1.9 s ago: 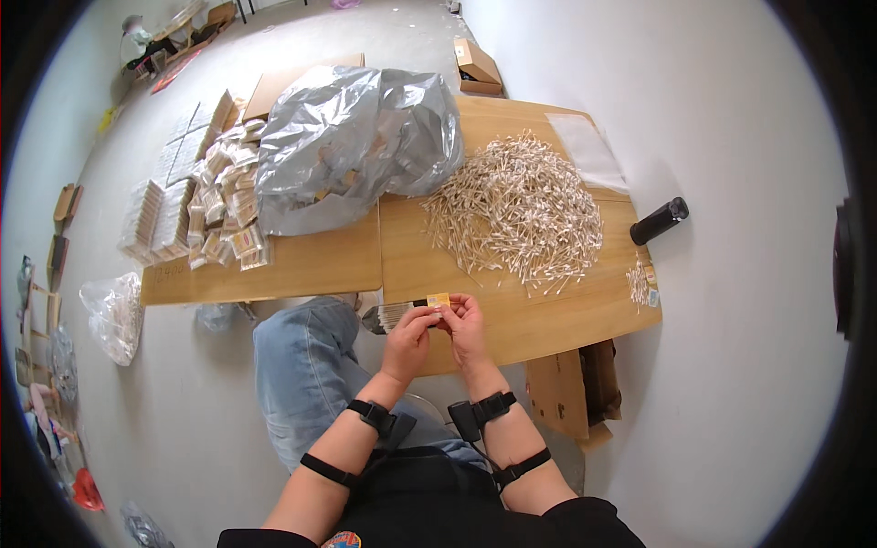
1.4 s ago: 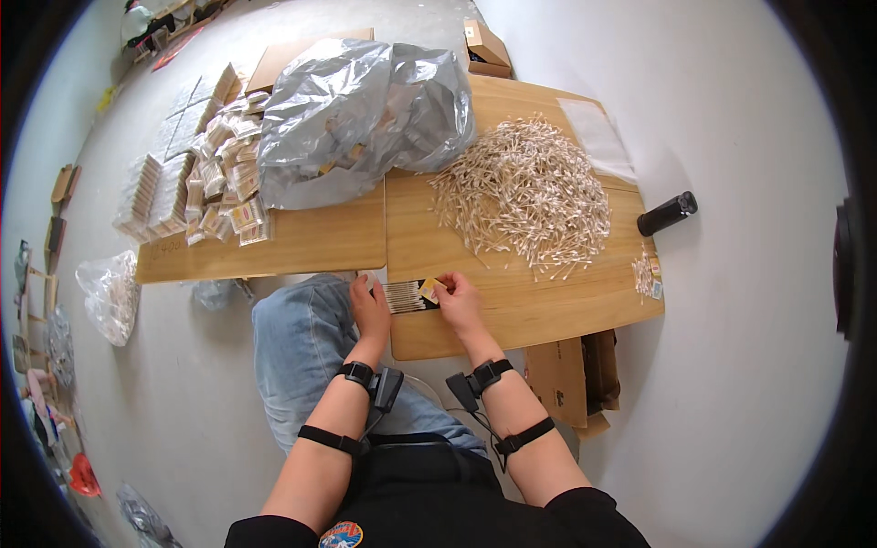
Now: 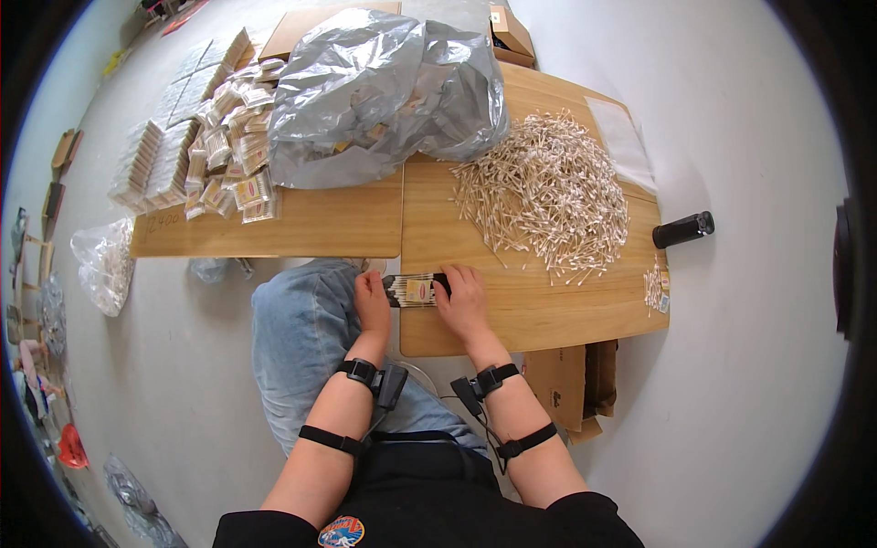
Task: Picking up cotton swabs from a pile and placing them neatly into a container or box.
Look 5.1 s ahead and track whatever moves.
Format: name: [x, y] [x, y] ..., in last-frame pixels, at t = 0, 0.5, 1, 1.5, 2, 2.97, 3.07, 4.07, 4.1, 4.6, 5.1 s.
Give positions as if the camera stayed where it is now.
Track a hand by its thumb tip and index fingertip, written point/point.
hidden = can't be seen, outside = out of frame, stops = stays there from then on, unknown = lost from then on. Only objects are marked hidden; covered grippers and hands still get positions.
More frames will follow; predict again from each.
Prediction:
left hand: [376, 270]/[375, 275] [388, 272]/[386, 276] [390, 272]/[387, 281] [400, 280]/[382, 276] [397, 284]/[381, 277] [393, 287]/[381, 276] [394, 287]/[381, 276] [382, 279]/[378, 277] [383, 279]/[379, 276] stops
right hand: [439, 283]/[445, 271] [421, 310]/[443, 271] stops

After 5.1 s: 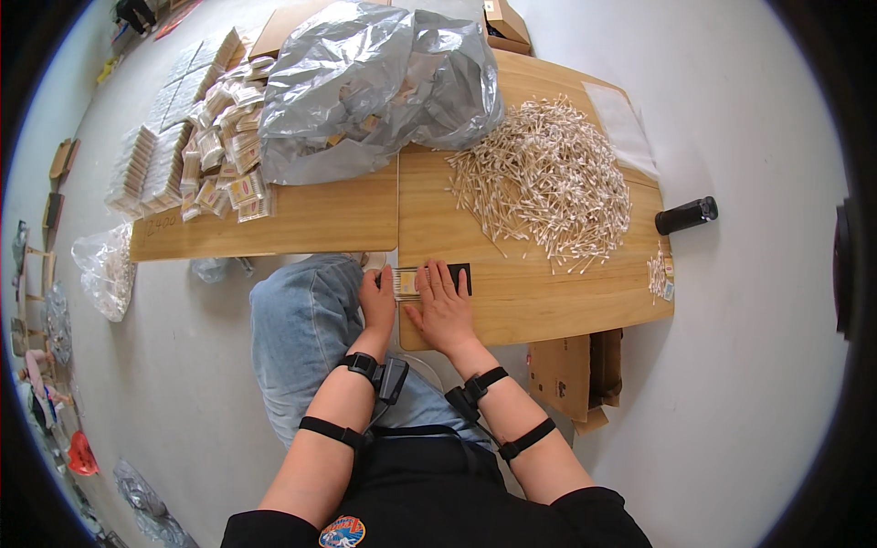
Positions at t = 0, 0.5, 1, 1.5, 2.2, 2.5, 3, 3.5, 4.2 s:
left hand: [386, 266]/[385, 273] [390, 264]/[387, 274] [390, 265]/[387, 274] [390, 269]/[387, 278] [392, 263]/[389, 270] [379, 263]/[381, 270] [379, 265]/[376, 274] [395, 268]/[383, 254] [472, 304]/[473, 282]
right hand: [410, 306]/[424, 266] [413, 310]/[426, 270] [405, 315]/[423, 273] [404, 313]/[422, 275] [405, 305]/[423, 268] [405, 305]/[423, 268] [404, 303]/[423, 266] [407, 297]/[424, 261] [495, 238]/[507, 228]

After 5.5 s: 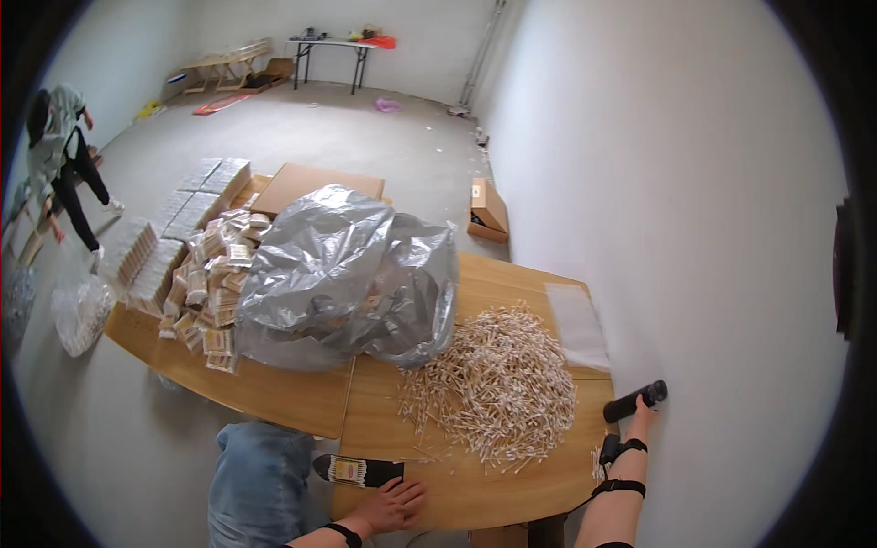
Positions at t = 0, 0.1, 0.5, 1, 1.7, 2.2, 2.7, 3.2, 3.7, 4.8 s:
black thermos bottle: [630, 403] [632, 402] [631, 404] [617, 414] hidden hidden hidden [393, 537] outside hidden
black thermos lid: [656, 392] [657, 390] [655, 392] [650, 413] hidden hidden outside [404, 539] outside outside
left hand: [417, 514]/[425, 494] [419, 516]/[427, 495] [422, 515]/[428, 497] [422, 508]/[428, 491] outside outside outside/[433, 528] [417, 495]/[380, 478] [366, 546]/[407, 541] outside/[403, 525]
right hand: [638, 392]/[652, 405] [638, 389]/[648, 399] [637, 390]/[644, 398] [618, 412]/[640, 403] outside/[411, 520] outside/[386, 521] [381, 527]/[403, 503] [372, 512]/[399, 501] outside/[383, 525] [380, 546]/[398, 524]

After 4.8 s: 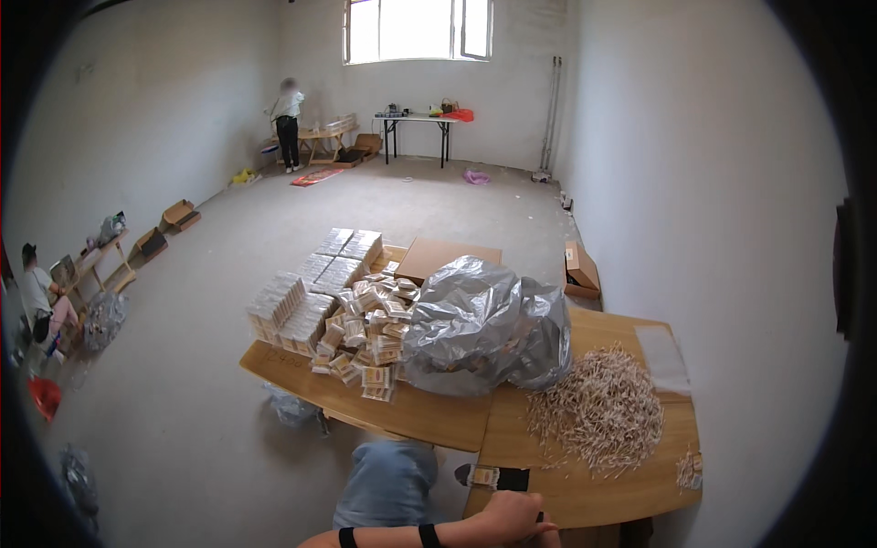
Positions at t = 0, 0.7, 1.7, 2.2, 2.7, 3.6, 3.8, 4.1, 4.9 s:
black thermos bottle: hidden [524, 521] [601, 471] [620, 536] [633, 536] [652, 524] [652, 522] [644, 518] [656, 526]
black thermos lid: [534, 516] [513, 480] [410, 436] stops
left hand: [550, 529]/[525, 511] [524, 497]/[525, 465] [390, 420]/[424, 433] [392, 424]/[422, 437] stops
right hand: [501, 536]/[519, 515] [506, 529]/[527, 505] [569, 502]/[628, 423] [591, 546]/[643, 532] outside outside unknown

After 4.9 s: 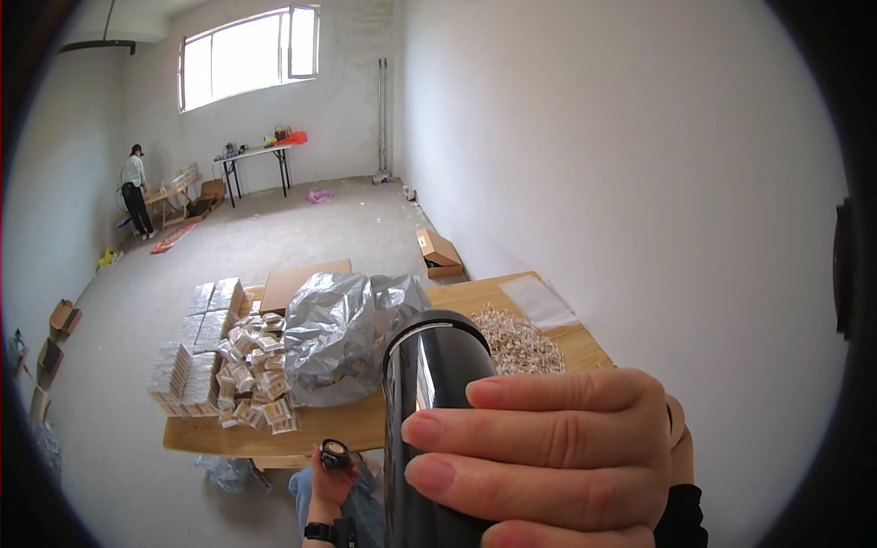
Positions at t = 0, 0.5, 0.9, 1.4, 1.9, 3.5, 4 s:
black thermos bottle: [441, 436] [443, 440] [440, 432] [458, 438] [465, 465] [482, 487] [490, 476]
black thermos lid: [334, 453] [336, 455] [334, 455] [335, 454] [337, 456] [480, 473] [484, 466]
left hand: [312, 448]/[340, 451] [312, 448]/[341, 451] [311, 449]/[340, 453] [312, 449]/[341, 453] [313, 448]/[338, 452] [477, 500]/[499, 464] [501, 476]/[503, 463]
right hand: [417, 502]/[505, 546] outside [421, 487]/[489, 544] [431, 511]/[520, 543] [464, 492]/[461, 420] [476, 503]/[472, 474] [478, 495]/[472, 466]

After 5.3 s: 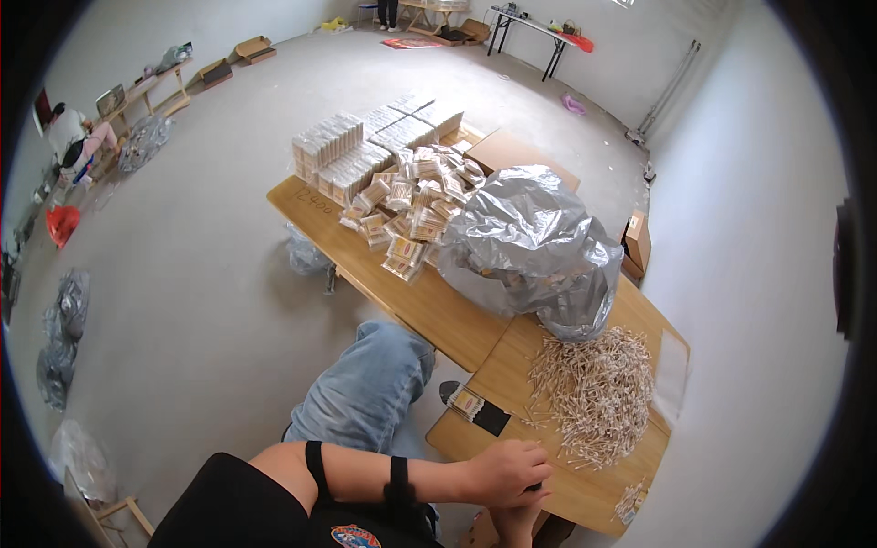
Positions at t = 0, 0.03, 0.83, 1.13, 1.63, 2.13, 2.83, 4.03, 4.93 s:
black thermos bottle: hidden hidden [582, 472] [669, 453] [669, 450] [664, 460] stops
black thermos lid: [532, 484] [530, 486] [613, 472] [691, 452] [691, 451] [688, 458] stops
a few loose cotton swabs: hidden hidden hidden hidden hidden hidden [525, 421] [522, 416] [508, 430]
left hand: [543, 491]/[542, 474] [542, 492]/[539, 477] [496, 468]/[510, 447] [466, 473]/[484, 460] [463, 472]/[481, 465] [469, 475]/[483, 468] [461, 465]/[476, 463] [480, 451]/[498, 425] [481, 452]/[502, 427]
right hand: [460, 498]/[484, 461] [458, 498]/[481, 461] [540, 479]/[574, 464] [651, 448]/[666, 459] [667, 451]/[672, 473] [634, 473]/[649, 483] [524, 459]/[528, 457] [526, 425]/[531, 417] [506, 446]/[510, 440]

